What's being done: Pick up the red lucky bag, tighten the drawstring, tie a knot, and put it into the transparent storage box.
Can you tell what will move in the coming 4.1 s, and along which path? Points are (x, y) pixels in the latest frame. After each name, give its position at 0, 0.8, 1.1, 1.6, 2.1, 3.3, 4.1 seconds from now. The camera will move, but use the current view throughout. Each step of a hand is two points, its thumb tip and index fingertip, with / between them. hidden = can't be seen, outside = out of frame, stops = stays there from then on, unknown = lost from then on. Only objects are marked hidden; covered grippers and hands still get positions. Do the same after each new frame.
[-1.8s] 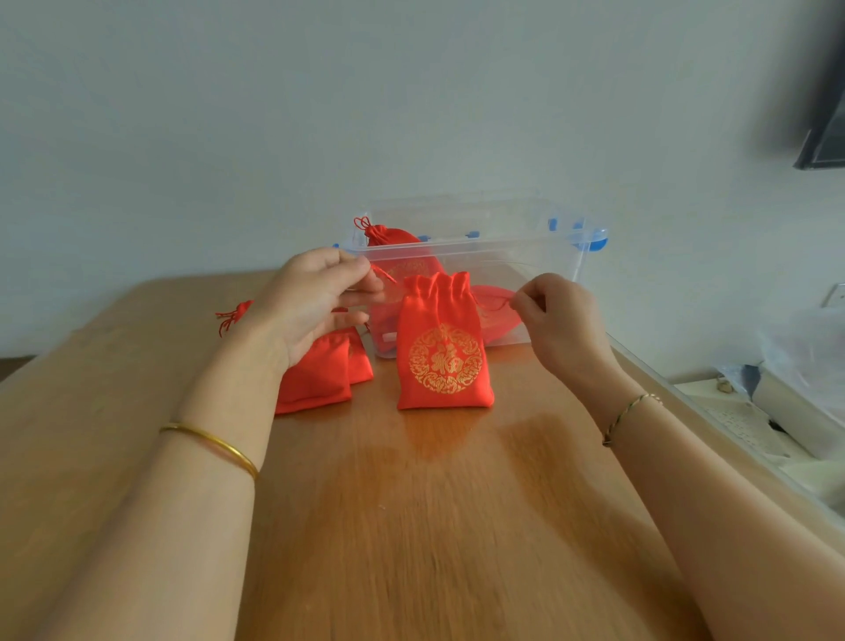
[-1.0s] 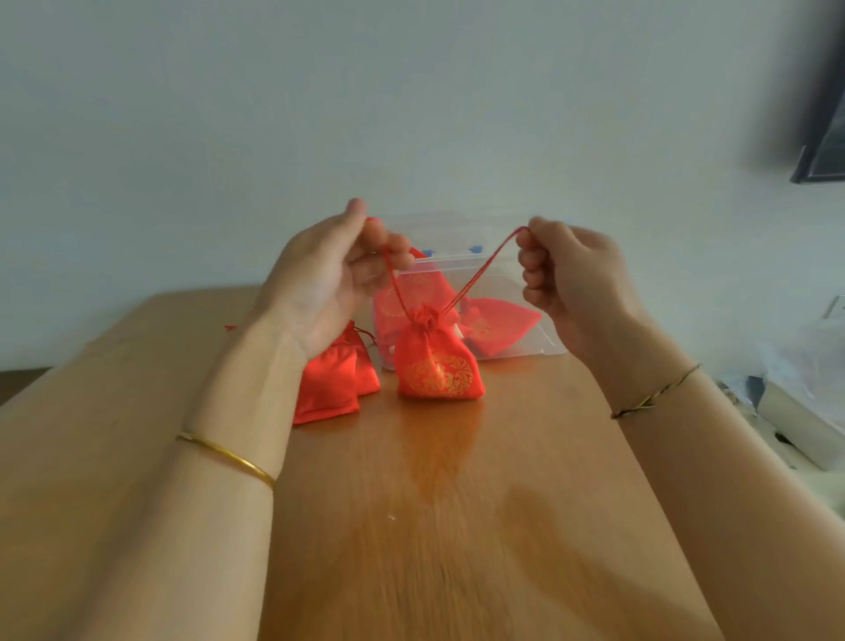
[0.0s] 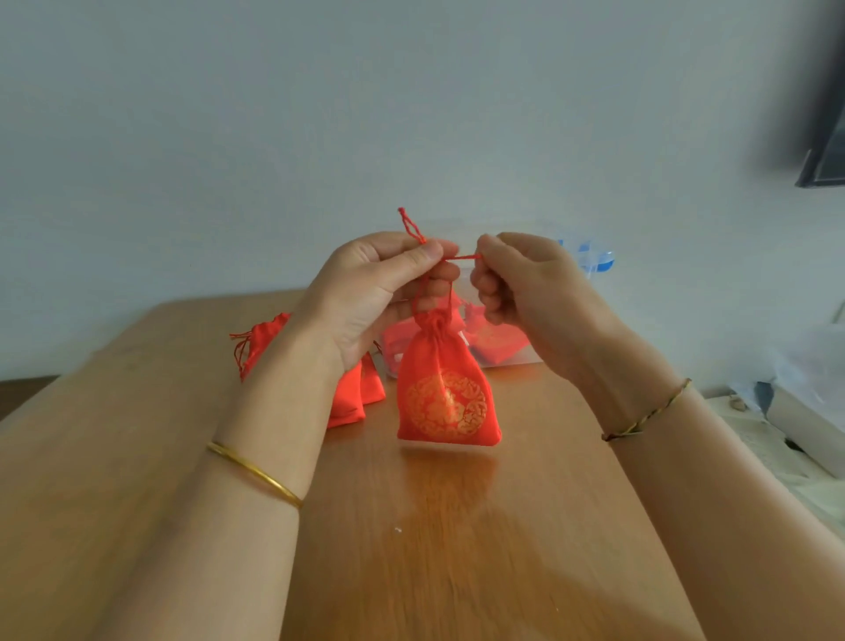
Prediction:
red drawstring bag with gold emblem: (445, 391) (441, 413) (443, 399) (454, 378) (487, 393) (477, 386) (446, 364)
left hand: (443, 251)/(460, 254) (447, 268)/(463, 232) (422, 260)/(428, 274) (437, 287)/(443, 301) (456, 301)/(455, 310) (461, 310)/(461, 303) (406, 272)/(412, 276)
right hand: (474, 246)/(478, 275) (457, 278)/(442, 293) (481, 264)/(473, 291) (499, 273)/(502, 296) (475, 294)/(457, 303) (456, 311)/(467, 321) (459, 354)/(453, 332)

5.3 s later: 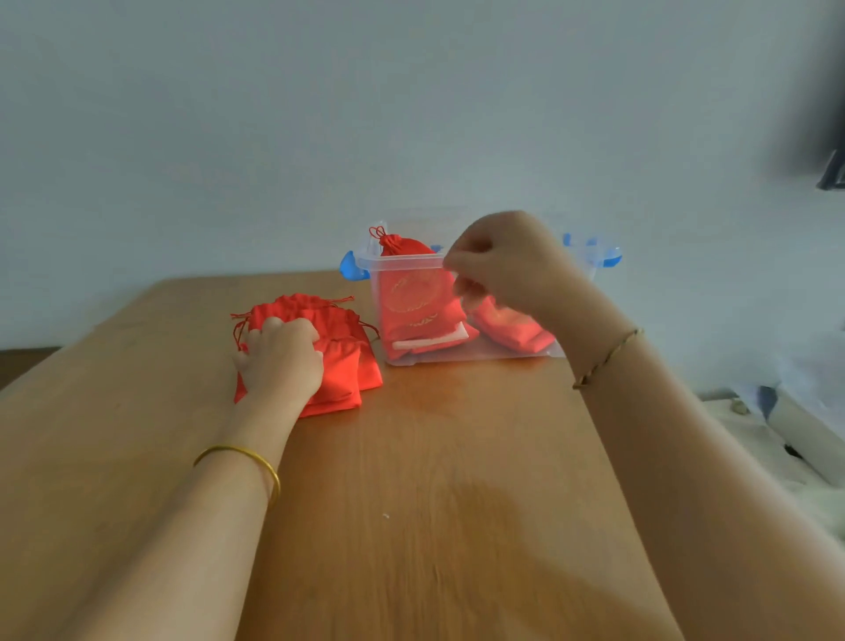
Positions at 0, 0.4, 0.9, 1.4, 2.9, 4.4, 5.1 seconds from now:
small plain red drawstring bag: (333, 375) (337, 368) (427, 380) (434, 388) (418, 411) (427, 388) (448, 403)
left hand: (314, 345)/(310, 333) (335, 333)/(335, 330) (412, 358)/(416, 342) (380, 355)/(375, 361) (469, 316)/(470, 322) (449, 318)/(447, 304) (452, 309)/(461, 307)
right hand: (468, 256)/(459, 270) (395, 337)/(407, 355) (454, 353)/(465, 350) (506, 348)/(517, 367) (486, 260)/(469, 290) (476, 327)/(463, 341) (465, 312)/(459, 327)

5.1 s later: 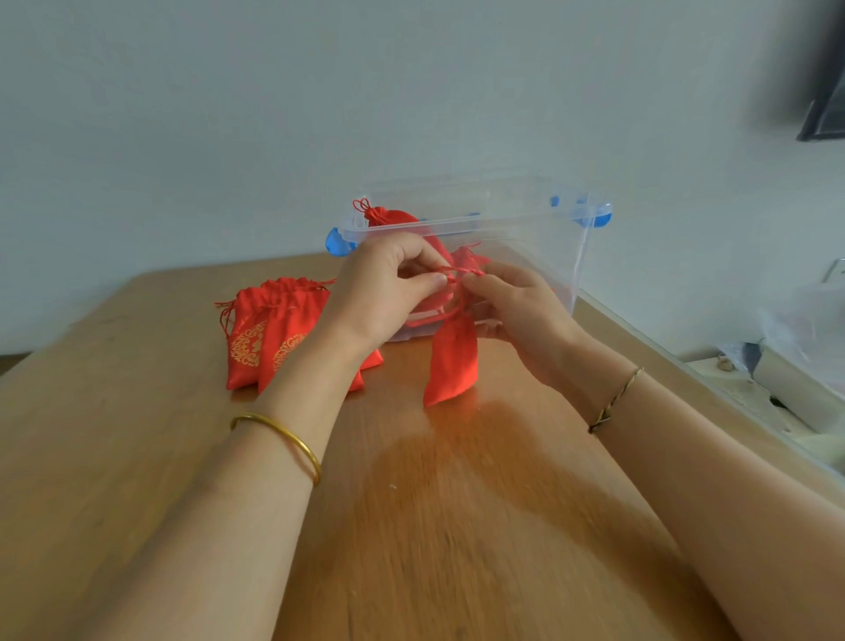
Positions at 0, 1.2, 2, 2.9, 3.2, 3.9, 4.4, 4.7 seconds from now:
small plain red drawstring bag: (453, 358) (448, 363) (448, 361) (446, 351) (426, 336) (472, 174) (469, 272) (469, 272)
red drawstring bag with gold emblem: (291, 344) (291, 344) (291, 344) (291, 344) (291, 344) (291, 344) (331, 348) (360, 363)
left hand: (445, 276)/(454, 272) (461, 299)/(457, 305) (442, 294)/(439, 299) (443, 303)/(444, 303) (400, 284)/(408, 284) (313, 324)/(285, 299) (316, 314)/(266, 272) (373, 336)/(383, 299)
right hand: (459, 278)/(453, 294) (489, 251)/(461, 276) (440, 317)/(437, 306) (451, 300)/(454, 307) (462, 307)/(465, 312) (484, 160)/(491, 172) (495, 218)/(471, 215) (446, 316)/(442, 325)

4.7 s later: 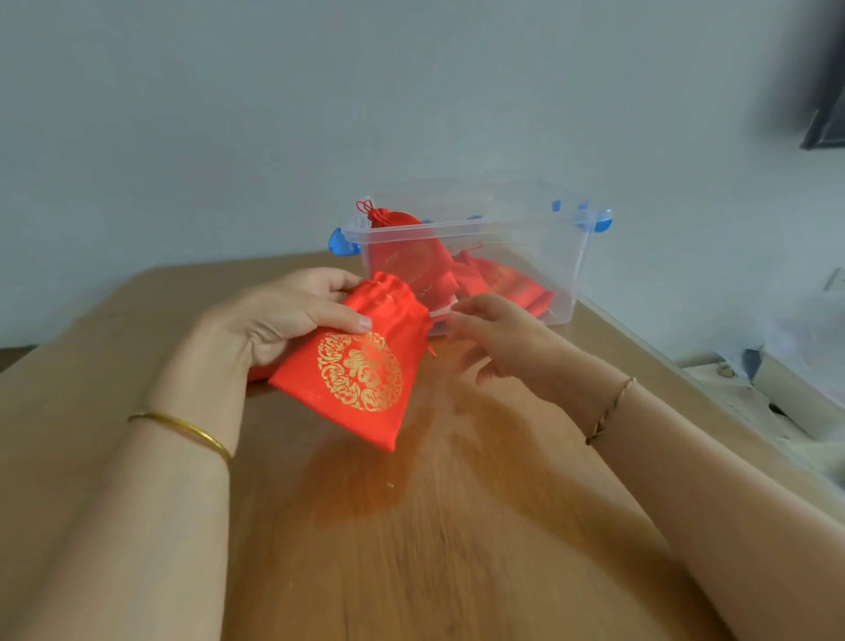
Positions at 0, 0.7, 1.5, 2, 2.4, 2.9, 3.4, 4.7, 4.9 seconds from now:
red drawstring bag with gold emblem: (360, 363) (440, 365) (426, 335) (423, 343) (423, 343) (436, 340) (448, 365) (454, 344) (473, 352)
left hand: (374, 336)/(384, 300) (363, 288)/(378, 291) (316, 255)/(312, 265) (412, 202)/(431, 210) (444, 225)/(451, 237) (434, 225)/(444, 218) (438, 242)/(473, 209) (428, 236)/(432, 257) (472, 287)/(467, 294)
right hand: (446, 318)/(442, 327) (505, 297)/(486, 297) (541, 285)/(557, 287) (499, 179)/(488, 206) (471, 158)/(450, 196) (456, 248)/(472, 279) (454, 249)/(430, 264) (499, 253)/(500, 265) (480, 237)/(479, 257)

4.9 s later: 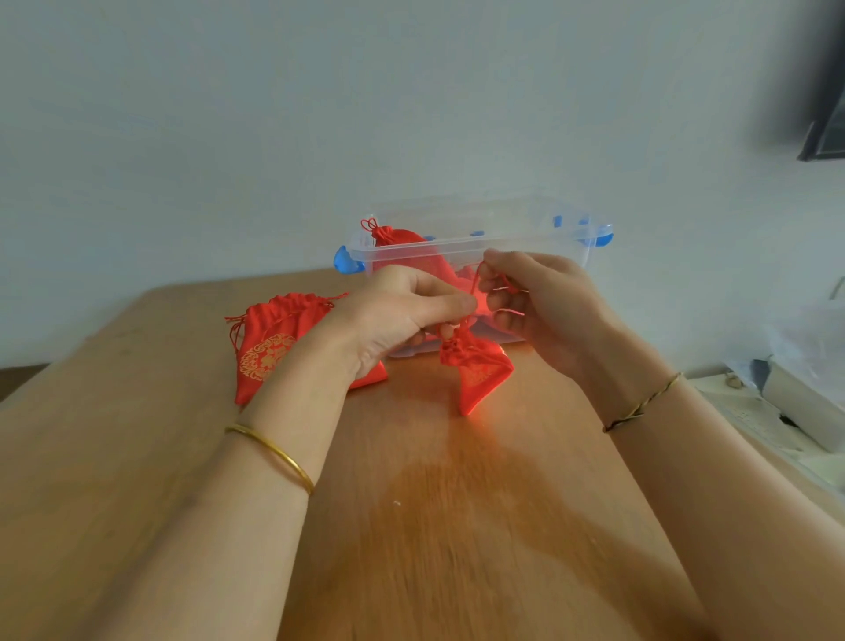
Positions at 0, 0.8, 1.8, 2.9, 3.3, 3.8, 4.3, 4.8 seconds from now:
red drawstring bag with gold emblem: (478, 367) (457, 366) (466, 353) (452, 355) (480, 189) (506, 284) stops
red drawstring bag with gold emblem: (370, 374) (370, 374) (370, 374) (370, 374) (370, 374) (370, 374) (370, 361) (447, 362)
left hand: (475, 303)/(471, 309) (454, 279)/(451, 288) (443, 281)/(457, 278) (401, 258)/(412, 270) (350, 246)/(358, 247) (337, 349)/(308, 323) (367, 348)/(360, 309) (404, 315)/(397, 283)
right hand: (483, 253)/(482, 274) (440, 307)/(454, 290) (456, 288)/(462, 299) (464, 316)/(470, 308) (497, 186)/(498, 183) (528, 192)/(523, 207) (421, 318)/(432, 355) (452, 342)/(436, 322)

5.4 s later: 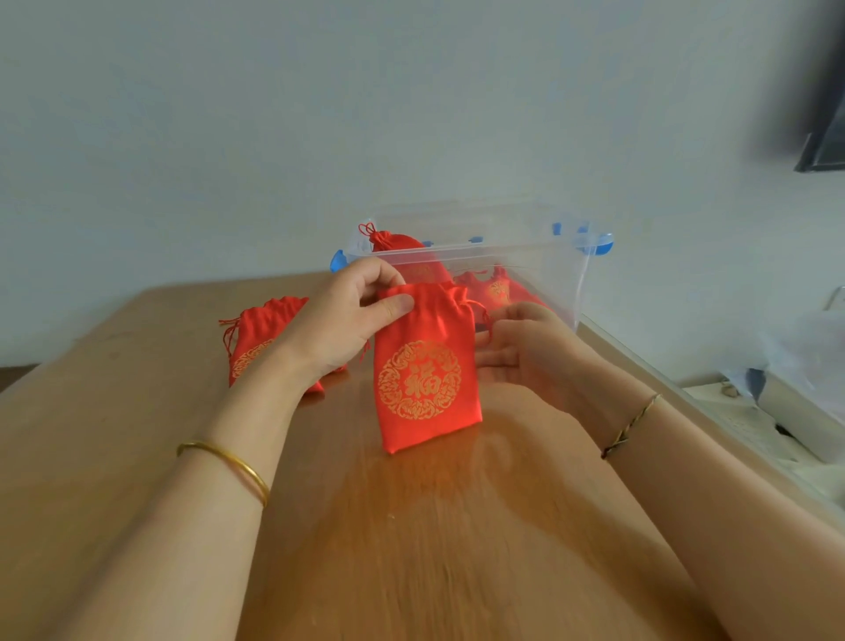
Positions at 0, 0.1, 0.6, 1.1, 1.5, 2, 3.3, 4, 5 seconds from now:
red drawstring bag with gold emblem: (425, 370) (422, 370) (411, 378) (443, 394) (429, 371) (418, 351) (346, 355) (354, 391) (366, 343)
left hand: (413, 297)/(410, 293) (409, 296)/(406, 292) (396, 295)/(402, 293) (379, 346)/(392, 329) (355, 310)/(355, 316) (316, 260)/(313, 276) (394, 246)/(398, 239) (394, 241)/(407, 209) (333, 245)/(328, 253)
right hand: (487, 338)/(476, 323) (487, 337)/(473, 312) (488, 302)/(477, 314) (507, 287)/(495, 295) (523, 289)/(508, 310) (543, 297)/(538, 299) (402, 270)/(421, 303) (393, 261)/(379, 275) (468, 287)/(478, 306)

